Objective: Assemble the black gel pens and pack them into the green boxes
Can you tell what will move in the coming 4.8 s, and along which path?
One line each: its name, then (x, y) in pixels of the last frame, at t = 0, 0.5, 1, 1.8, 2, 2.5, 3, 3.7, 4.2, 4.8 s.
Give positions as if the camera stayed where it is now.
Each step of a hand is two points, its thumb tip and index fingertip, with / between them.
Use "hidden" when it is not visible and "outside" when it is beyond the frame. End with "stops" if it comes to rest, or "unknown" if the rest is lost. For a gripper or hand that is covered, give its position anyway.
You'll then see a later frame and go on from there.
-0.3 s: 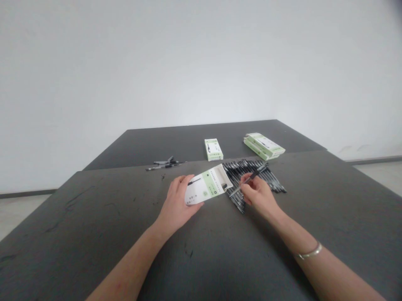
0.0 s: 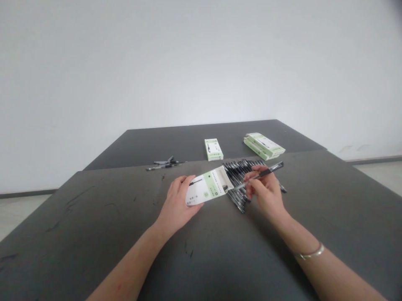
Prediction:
black gel pen: (255, 177) (251, 175) (241, 179) (230, 184) (229, 184) (229, 186) (228, 186) (228, 190) hidden hidden
right hand: (249, 180)/(254, 170) (259, 170)/(254, 172) (244, 178)/(253, 167) (241, 182)/(236, 175) (240, 181)/(235, 178) (237, 182)/(235, 181) (233, 187)/(234, 183) (231, 190)/(227, 187) (238, 182)/(236, 183) (229, 197)/(231, 198)

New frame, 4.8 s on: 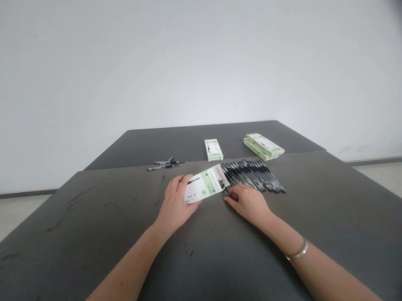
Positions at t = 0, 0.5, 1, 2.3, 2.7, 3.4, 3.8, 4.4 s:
black gel pen: (228, 193) (231, 191) (240, 181) (239, 179) (232, 183) stops
right hand: (228, 197)/(230, 198) (232, 195)/(233, 197) (238, 186)/(240, 187) (236, 179)/(240, 177) (233, 183)/(232, 181) (240, 179)/(238, 177) (237, 183)/(232, 178) (241, 184)/(236, 175)

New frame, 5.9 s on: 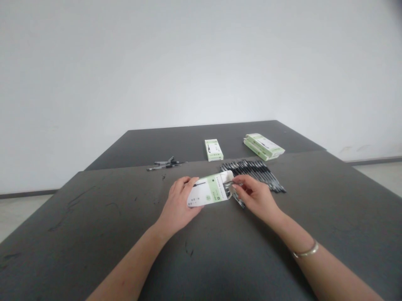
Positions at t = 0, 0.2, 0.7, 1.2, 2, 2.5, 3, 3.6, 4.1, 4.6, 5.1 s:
black gel pen: hidden hidden hidden hidden (234, 193) (238, 187) (263, 174) (251, 176) (239, 181) (232, 181) (231, 183)
right hand: (236, 186)/(233, 183) (235, 187)/(231, 183) (236, 190)/(225, 185) (237, 187)/(233, 187) (233, 195)/(236, 197) (239, 190)/(240, 194) (253, 178)/(254, 174) (248, 175)/(248, 174) (237, 181)/(236, 180) (240, 179)/(239, 178) (236, 184)/(234, 181)

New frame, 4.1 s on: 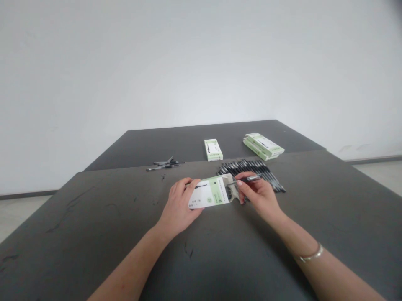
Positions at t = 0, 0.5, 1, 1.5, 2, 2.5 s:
black gel pen: (239, 181) (232, 181) (232, 184) (232, 186) (230, 189) hidden
right hand: (238, 182)/(237, 180) (241, 179)/(240, 178) (237, 185)/(235, 181) (235, 190)/(232, 186) stops

